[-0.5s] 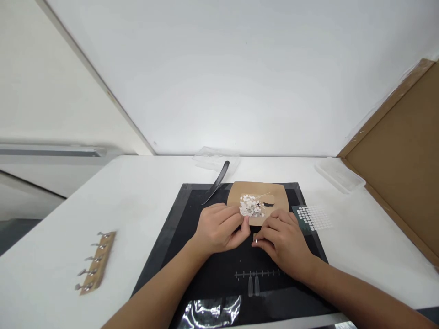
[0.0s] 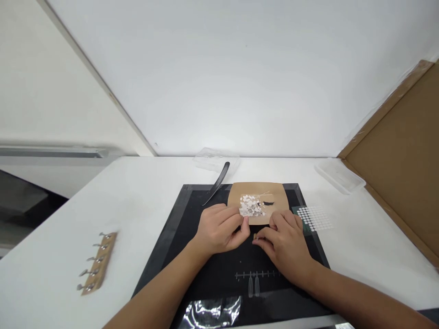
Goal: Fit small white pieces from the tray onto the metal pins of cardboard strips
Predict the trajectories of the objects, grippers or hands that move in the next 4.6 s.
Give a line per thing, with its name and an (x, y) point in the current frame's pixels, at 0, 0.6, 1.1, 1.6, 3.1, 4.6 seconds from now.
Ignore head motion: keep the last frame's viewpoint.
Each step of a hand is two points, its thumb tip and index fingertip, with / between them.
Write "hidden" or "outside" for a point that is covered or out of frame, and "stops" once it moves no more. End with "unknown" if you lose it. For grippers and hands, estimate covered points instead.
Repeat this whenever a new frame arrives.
clear plastic sprue with nail tips: (257, 277) (257, 277) (257, 277) (259, 275) (263, 223) (264, 222)
left hand: (245, 216)/(237, 232) (247, 219)/(240, 234) (260, 252)/(254, 260) (253, 309)/(258, 271) (259, 222)/(262, 211) (260, 225)/(267, 206)
right hand: (255, 239)/(260, 238) (258, 237)/(261, 237) (265, 234)/(263, 231) (277, 224)/(270, 216) (272, 228)/(269, 230) (272, 225)/(272, 227)

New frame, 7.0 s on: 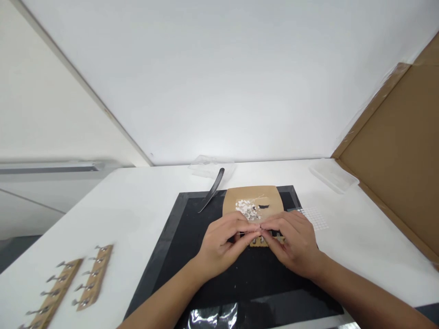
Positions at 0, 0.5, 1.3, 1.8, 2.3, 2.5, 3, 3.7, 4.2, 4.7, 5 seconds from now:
clear plastic sprue with nail tips: (260, 230) (260, 227) (262, 229) (276, 260) (293, 239) (295, 251) (283, 264) (267, 240) (259, 242) stops
left hand: (256, 233)/(260, 229) (254, 228)/(258, 226) (257, 234)/(260, 233) (248, 248)/(262, 245) (256, 242)/(260, 238) (259, 246)/(257, 241) (262, 243)/(255, 237) (246, 233)/(248, 236) (242, 233)/(250, 233) (246, 236)/(250, 236) (247, 236)/(250, 238)
right hand: (263, 230)/(264, 231) (266, 225)/(264, 226) (269, 224)/(269, 230) (257, 251)/(259, 250) (259, 256)/(264, 247) (259, 264)/(264, 254) (257, 257)/(257, 236) (255, 244)/(260, 227) (250, 251)/(260, 237) stops

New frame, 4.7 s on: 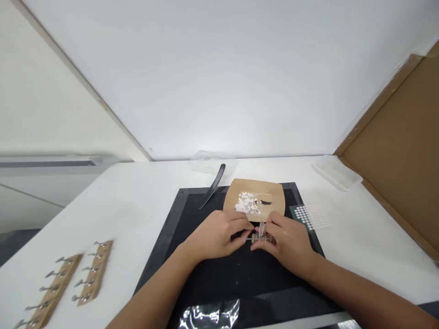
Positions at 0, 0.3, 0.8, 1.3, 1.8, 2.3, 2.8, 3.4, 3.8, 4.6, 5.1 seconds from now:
clear plastic sprue with nail tips: (261, 238) (261, 238) (260, 237) (259, 236) (258, 235) (257, 235) (257, 237) (280, 223) (283, 222) (281, 216) (282, 215)
left hand: (248, 232)/(252, 233) (249, 233)/(252, 234) (248, 234)/(251, 234) (248, 235)/(251, 235) (253, 238)/(252, 241) (254, 240)/(252, 245) (251, 240)/(252, 243) (257, 244)/(256, 243) stops
right hand: (251, 243)/(264, 237) (250, 246)/(264, 236) (250, 244)/(264, 236) (250, 243)/(263, 236) (250, 241)/(263, 237) (250, 241)/(264, 237) (251, 241)/(263, 235) (281, 213)/(275, 217) stops

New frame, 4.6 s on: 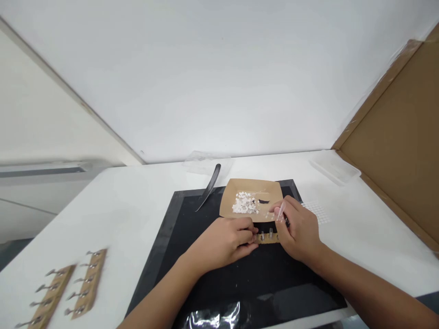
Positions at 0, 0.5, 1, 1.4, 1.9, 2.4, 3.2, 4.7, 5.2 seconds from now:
clear plastic sprue with nail tips: (279, 216) (280, 215) (281, 214) (274, 222) (275, 230) (272, 234) (272, 235) (269, 236) (276, 248)
left hand: (256, 244)/(252, 246) (256, 243)/(252, 245) (257, 248)/(253, 237) (259, 245)/(254, 236) (258, 243)/(253, 237) (257, 243)/(254, 237) (257, 243)/(255, 236) (261, 235)/(265, 236) (263, 243)/(268, 247)
right hand: (279, 212)/(273, 216) (280, 211)/(274, 214) (281, 210)/(275, 214) (275, 219)/(274, 221) (278, 232)/(278, 229) (276, 245)/(275, 227) (274, 244)/(275, 231) (267, 243)/(269, 238) (268, 246)/(270, 242)

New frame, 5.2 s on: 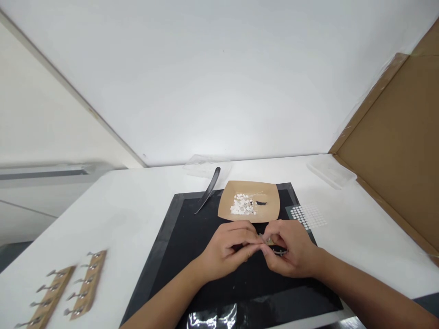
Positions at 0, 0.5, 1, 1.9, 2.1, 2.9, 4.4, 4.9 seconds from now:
clear plastic sprue with nail tips: (272, 249) (273, 248) (267, 218) (268, 220) (266, 220) (261, 215) (264, 220) (267, 217)
left hand: (260, 244)/(264, 248) (263, 249)/(264, 253) (248, 222)/(248, 227) (248, 218)/(248, 221) (246, 216)/(245, 220) (250, 224)/(253, 227) (251, 224)/(257, 222) (250, 223)/(252, 219)
right hand: (265, 247)/(266, 243) (278, 246)/(272, 225) (289, 212)/(292, 204) (281, 215)/(278, 203) (273, 223)/(274, 200) (265, 222)/(264, 199) (266, 223)/(254, 215) (273, 217)/(263, 214)

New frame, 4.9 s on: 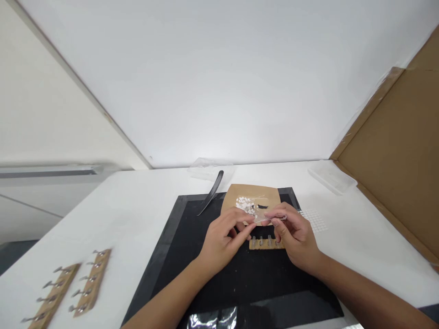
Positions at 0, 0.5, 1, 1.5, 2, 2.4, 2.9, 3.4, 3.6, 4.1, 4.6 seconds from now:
clear plastic sprue with nail tips: (269, 219) (269, 218) (268, 216) (267, 216) (267, 217) (265, 221) (263, 216) (262, 216) stops
right hand: (274, 220)/(265, 217) (275, 218)/(266, 213) (273, 216)/(270, 207) (271, 215)/(265, 210) (271, 214)/(266, 214) (269, 218)/(264, 219) (272, 215)/(271, 213) (274, 213)/(273, 216) (275, 214)/(276, 219) (277, 216)/(280, 224) (271, 217)/(275, 219)

